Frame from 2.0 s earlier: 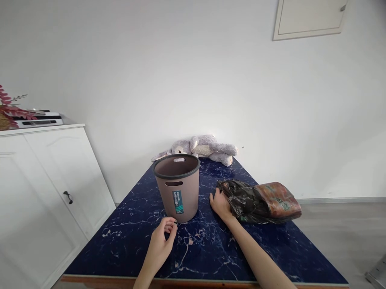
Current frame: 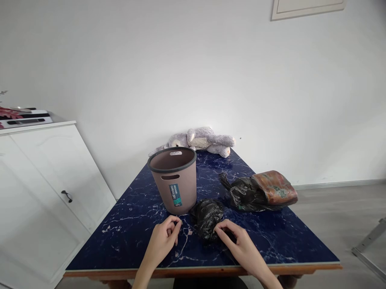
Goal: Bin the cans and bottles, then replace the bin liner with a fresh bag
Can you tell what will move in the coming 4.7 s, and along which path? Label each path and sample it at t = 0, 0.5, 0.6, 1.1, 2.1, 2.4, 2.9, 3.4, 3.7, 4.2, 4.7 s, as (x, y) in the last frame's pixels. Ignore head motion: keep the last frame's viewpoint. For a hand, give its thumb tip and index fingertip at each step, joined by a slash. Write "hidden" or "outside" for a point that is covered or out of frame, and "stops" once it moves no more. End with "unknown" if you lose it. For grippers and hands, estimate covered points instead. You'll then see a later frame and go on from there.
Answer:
loose black bin liner: (207, 218) (207, 218) (207, 218) (207, 218) (217, 225) (221, 227) (220, 233) (216, 227) (218, 228) (221, 226) (214, 238)
left hand: (183, 222)/(183, 227) (183, 222)/(183, 227) (183, 221)/(183, 227) (183, 222)/(183, 227) (180, 221)/(180, 215) (180, 221)/(178, 211) (180, 221)/(179, 212) (181, 221)/(180, 216) (184, 223)/(186, 221) (195, 227)/(191, 242) (156, 214)/(155, 232)

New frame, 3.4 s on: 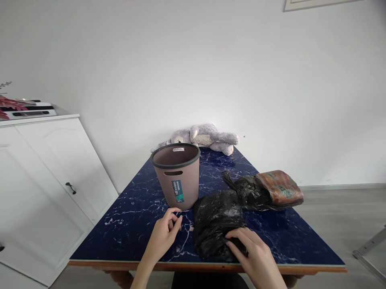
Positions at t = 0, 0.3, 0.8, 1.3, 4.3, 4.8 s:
mauve plastic waste bin: (178, 177) (178, 177) (178, 177) (178, 177) (192, 208) (194, 209)
loose black bin liner: (218, 225) (221, 226) (224, 224) (216, 235) hidden hidden
left hand: (182, 217)/(182, 212) (186, 219)/(188, 217) (198, 224)/(193, 239) (159, 209)/(157, 228) (213, 236)/(234, 221) unknown
right hand: (230, 240)/(227, 240) (239, 237)/(239, 235) (254, 237)/(253, 235) (271, 240)/(273, 243) unknown

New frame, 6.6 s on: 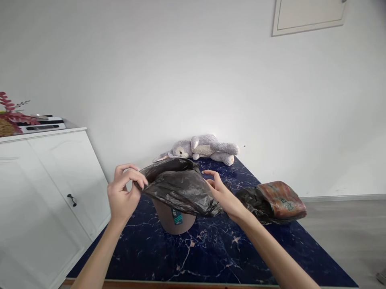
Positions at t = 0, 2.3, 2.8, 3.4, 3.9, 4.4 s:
mauve plastic waste bin: (174, 203) (174, 203) (174, 203) (177, 193) (211, 171) (231, 166)
loose black bin liner: (180, 188) (176, 194) (174, 195) (178, 191) (211, 165) (231, 160)
right hand: (202, 176)/(202, 174) (190, 164)/(192, 160) (187, 177)/(185, 165) (179, 195)/(183, 183) (209, 166)/(210, 157) (226, 160)/(226, 147)

